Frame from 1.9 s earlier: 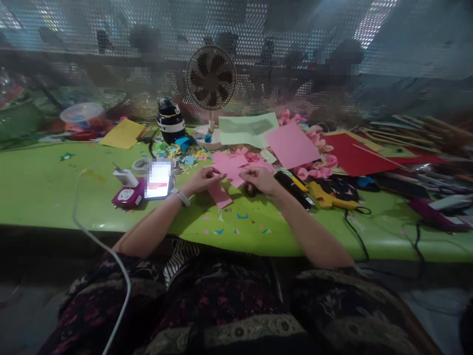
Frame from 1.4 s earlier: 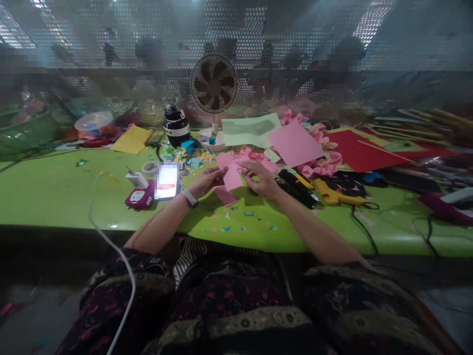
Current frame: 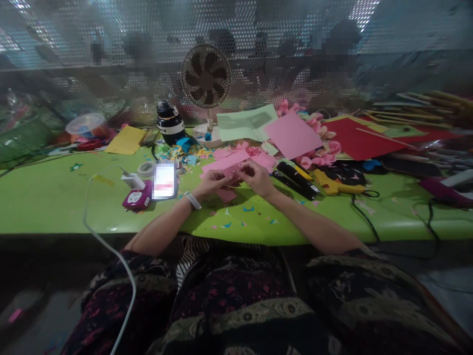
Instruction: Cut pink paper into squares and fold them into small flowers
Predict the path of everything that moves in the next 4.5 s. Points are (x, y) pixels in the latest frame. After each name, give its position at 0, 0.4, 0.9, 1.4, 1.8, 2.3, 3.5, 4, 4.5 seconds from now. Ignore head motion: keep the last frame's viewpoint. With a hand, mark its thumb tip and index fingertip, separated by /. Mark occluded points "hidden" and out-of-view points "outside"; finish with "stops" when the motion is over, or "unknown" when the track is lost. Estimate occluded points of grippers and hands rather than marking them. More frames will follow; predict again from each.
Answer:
black-handled scissors: (254, 182) (254, 182) (254, 182) (254, 182) (254, 182) (254, 182) (255, 179) (243, 170) (235, 177)
small pink paper piece: (231, 174) (231, 174) (232, 176) (231, 175) (231, 174) (231, 181) (218, 169) (207, 162) (205, 157)
left hand: (236, 178)/(235, 181) (237, 178)/(236, 181) (239, 184)/(237, 188) (238, 181)/(235, 186) (237, 180)/(235, 183) (235, 180)/(231, 182) (225, 164)/(215, 168) (211, 156)/(208, 158) (207, 154)/(205, 155)
right hand: (233, 172)/(239, 172) (233, 171)/(240, 170) (234, 170)/(240, 176) (231, 172)/(243, 179) (234, 171)/(243, 179) (240, 162)/(250, 171) (259, 186)/(263, 183) (243, 181)/(250, 176) (233, 179)/(237, 184)

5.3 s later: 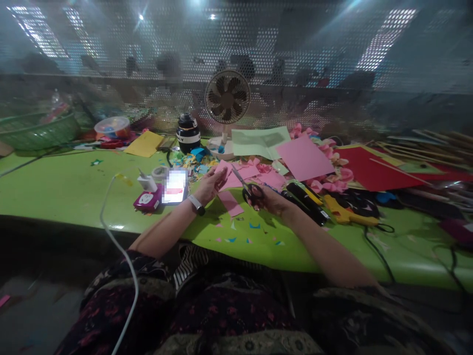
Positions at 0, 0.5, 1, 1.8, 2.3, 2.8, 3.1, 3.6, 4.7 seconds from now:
left hand: (226, 169)/(223, 168) (228, 170)/(223, 167) (228, 170)/(222, 168) (233, 175)/(226, 172) (230, 173)/(225, 172) (228, 170)/(223, 169) (229, 172)/(225, 170) (234, 179)/(232, 173) (234, 176)/(232, 175)
right hand: (250, 188)/(248, 194) (252, 183)/(252, 191) (252, 182)/(251, 192) (251, 184)/(250, 192) (254, 182)/(251, 190) (252, 185)/(250, 192) (251, 184)/(251, 193) (250, 185)/(250, 192) (258, 195)/(264, 195)

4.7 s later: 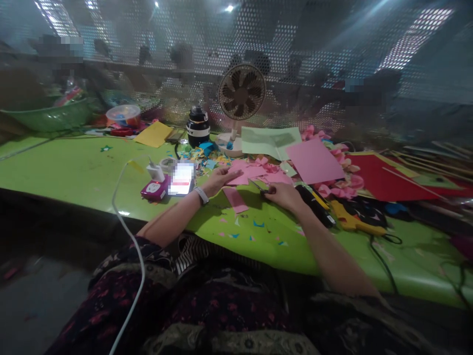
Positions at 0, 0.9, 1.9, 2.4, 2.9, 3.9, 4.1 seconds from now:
small pink paper piece: (237, 171) (230, 189) (238, 199) stops
short pink paper strip: (235, 199) (237, 202) (249, 180) (248, 181) (252, 182) stops
left hand: (242, 173)/(240, 172) (232, 186)/(229, 181) (247, 177)/(240, 187) (248, 176)/(244, 181) (252, 190)/(253, 185) (252, 193)/(253, 190) (253, 196)/(253, 194)
right hand: (264, 195)/(270, 196) (240, 209)/(238, 196) (257, 186)/(251, 177) (249, 189)/(247, 189) (254, 181)/(260, 187) (253, 181)/(260, 181) (251, 184)/(253, 185)

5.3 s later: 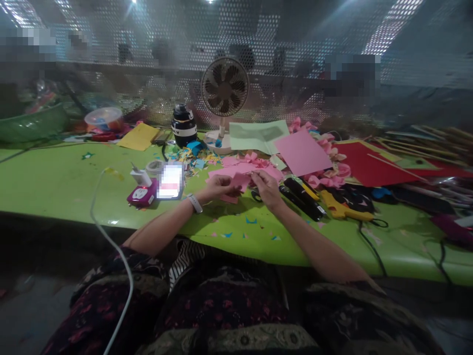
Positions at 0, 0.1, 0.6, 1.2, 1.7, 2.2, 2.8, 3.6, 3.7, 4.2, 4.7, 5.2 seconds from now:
black-handled scissors: (256, 194) (256, 194) (256, 194) (256, 194) (256, 194) (253, 192) (251, 182) (243, 179) (243, 179) (246, 178) (248, 179) (250, 176)
short pink paper strip: (241, 180) (239, 177) (239, 178) (232, 189) (224, 175) (223, 172) (223, 164) (221, 160) (221, 160) (227, 164) (227, 164) (232, 172)
left hand: (242, 188)/(238, 189) (241, 184)/(238, 184) (240, 183)/(236, 189) (238, 186)/(236, 183) (232, 173)/(224, 175) (227, 168)/(219, 170) (223, 165)/(218, 167) (218, 163)/(216, 162) (220, 163)/(217, 163) (229, 169)/(225, 171) (230, 170)/(225, 171) (235, 177)/(230, 178)
right hand: (248, 173)/(247, 179) (246, 174)/(246, 180) (240, 180)/(247, 186) (239, 194)/(244, 197) (256, 186)/(259, 188) (259, 198)/(261, 195) (256, 193)/(260, 188) (247, 180)/(247, 190) (248, 180)/(247, 190) (253, 175)/(249, 186) (251, 177)/(249, 187) (254, 173)/(251, 183)

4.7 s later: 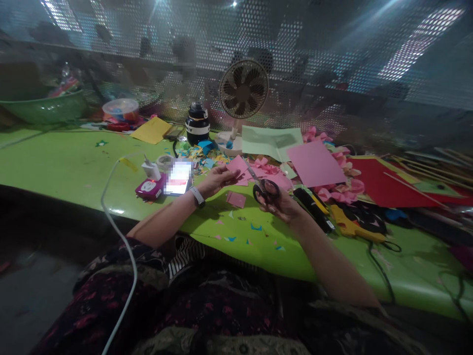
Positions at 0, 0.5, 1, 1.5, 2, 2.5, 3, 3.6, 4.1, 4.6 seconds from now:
black-handled scissors: (261, 184) (263, 181) (260, 186) (257, 192) (253, 204) stops
short pink paper strip: (238, 167) (242, 175) (236, 196) (238, 200) stops
long pink paper strip: (250, 173) (250, 173) (250, 173) (250, 173) (250, 173) (242, 175) (237, 176) (237, 173) (246, 171) (242, 175)
left hand: (240, 173)/(236, 173) (245, 181)/(240, 181) (238, 199)/(229, 199) (232, 175)/(224, 181) (230, 177)/(228, 180) (229, 180)/(228, 176) (228, 180)/(226, 178) (219, 175)/(222, 177) (232, 173)/(231, 176) (237, 171)/(232, 180)
right hand: (263, 183)/(259, 192) (268, 179)/(262, 189) (259, 192)/(268, 193) (258, 199)/(263, 197) (257, 210)/(260, 204) (250, 192)/(253, 192) (250, 185)/(246, 186) (248, 180)/(249, 183) (258, 174)/(255, 174) (238, 189)/(233, 185)

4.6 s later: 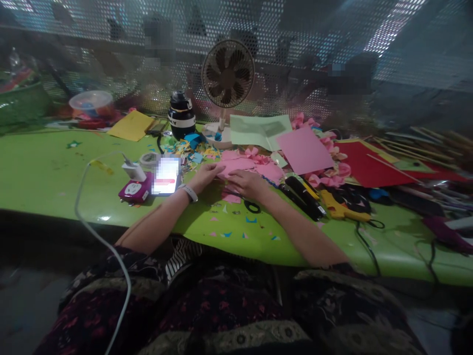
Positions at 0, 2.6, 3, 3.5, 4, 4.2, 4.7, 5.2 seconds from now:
wide pink paper strip: (271, 173) (271, 173) (271, 173) (271, 173) (271, 173) (271, 173) (256, 160) (254, 151)
left hand: (227, 165)/(223, 174) (218, 171)/(220, 170) (218, 170)/(219, 166) (218, 171)/(218, 164) stops
right hand: (230, 183)/(225, 179) (244, 170)/(239, 171) (246, 168)/(243, 169) (252, 161)/(247, 164) (247, 165)/(248, 171) (243, 169)/(249, 173) (257, 161)/(255, 163) (264, 153)/(262, 155)

